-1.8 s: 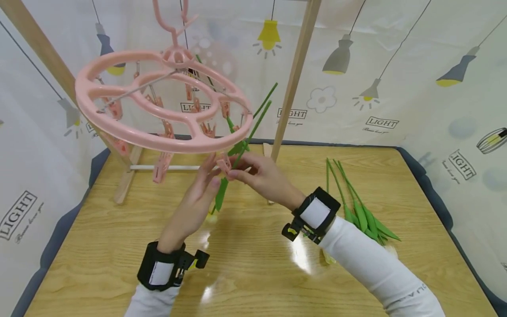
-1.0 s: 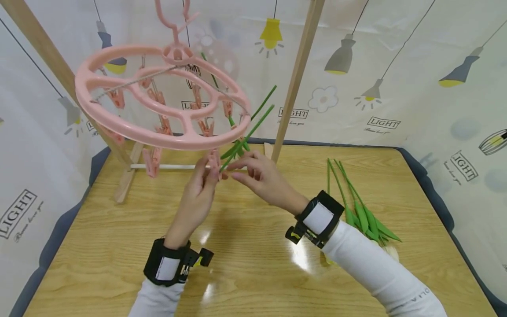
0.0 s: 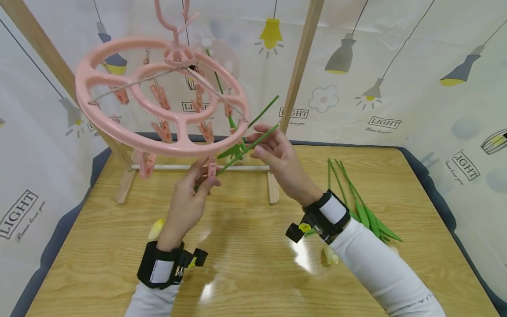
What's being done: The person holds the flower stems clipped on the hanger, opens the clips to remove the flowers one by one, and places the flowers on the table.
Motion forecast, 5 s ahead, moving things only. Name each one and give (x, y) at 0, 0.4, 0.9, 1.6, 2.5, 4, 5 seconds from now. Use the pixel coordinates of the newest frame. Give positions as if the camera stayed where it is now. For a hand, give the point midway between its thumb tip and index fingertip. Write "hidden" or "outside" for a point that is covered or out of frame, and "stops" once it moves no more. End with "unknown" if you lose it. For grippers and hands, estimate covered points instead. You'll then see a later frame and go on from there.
yellow tulip: (220, 172) (222, 172) (219, 175) (218, 176) (217, 179) (297, 155) (364, 140)
left hand: (217, 163) (221, 164) (218, 162) (216, 164) (209, 167) (194, 161) (194, 161)
right hand: (255, 140) (257, 146) (254, 147) (249, 152) (244, 150) (312, 117) (366, 92)

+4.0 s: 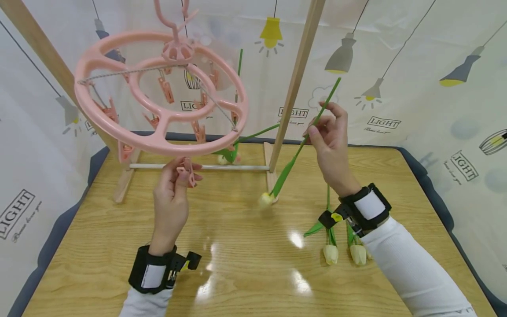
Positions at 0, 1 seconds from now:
yellow tulip: (297, 155) (364, 140)
right hand: (312, 117) (366, 92)

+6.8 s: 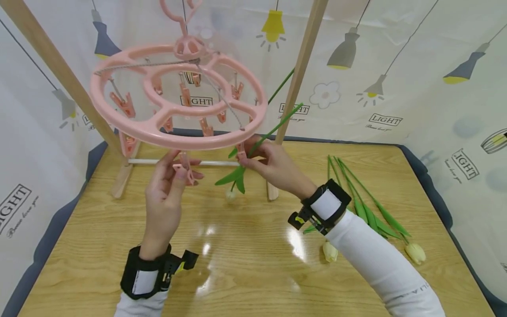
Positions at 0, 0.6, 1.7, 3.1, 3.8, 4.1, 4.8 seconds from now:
white tulip: (253, 150) (241, 157) (228, 164) (223, 168) (222, 168) (219, 169) (218, 172)
left hand: (188, 157) (197, 159) (216, 164) (216, 161) (217, 162) (215, 162) (212, 163)
right hand: (239, 158) (224, 170) (217, 170) (242, 150) (251, 137) (249, 140) (246, 141)

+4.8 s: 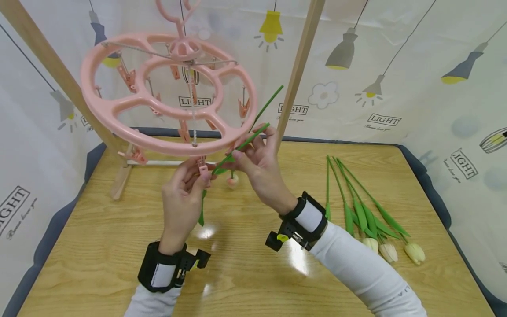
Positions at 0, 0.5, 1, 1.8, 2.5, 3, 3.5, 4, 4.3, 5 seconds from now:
white tulip: (214, 173) (212, 175) (216, 178) (250, 171) (287, 160) (303, 156) (320, 151) (327, 151) (331, 157) (330, 186)
left hand: (210, 163) (209, 164) (206, 163) (196, 159) stops
right hand: (244, 142) (244, 142) (244, 145) (271, 135) (312, 111) (329, 105) (350, 96) (351, 97) (346, 105) (329, 138)

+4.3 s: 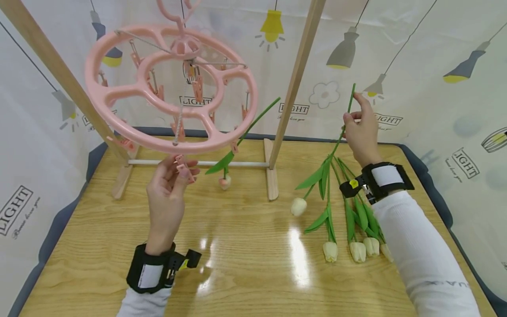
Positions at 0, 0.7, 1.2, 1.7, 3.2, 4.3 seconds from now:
white tulip: (331, 157) (330, 185) (326, 189) (329, 196) (323, 204) (309, 238)
left hand: (191, 158) (192, 159) (191, 159) (193, 160) (192, 159) (201, 162)
right hand: (346, 105) (330, 137) (328, 143) (328, 151) (327, 169) (322, 167)

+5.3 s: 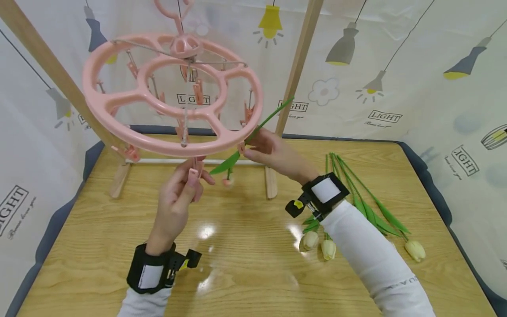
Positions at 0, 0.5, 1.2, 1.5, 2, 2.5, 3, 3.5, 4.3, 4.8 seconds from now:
pale pink tulip: (246, 142) (250, 146) (253, 155) (241, 160) (227, 165) (220, 166) (221, 168) (221, 169) (222, 170) (219, 172)
left hand: (204, 163) (205, 163) (219, 167) (224, 164) (225, 163) (219, 161) stops
right hand: (244, 140) (239, 149) (237, 157) (229, 161) (219, 160) (229, 156) (246, 148) (252, 141) (246, 141) (245, 143)

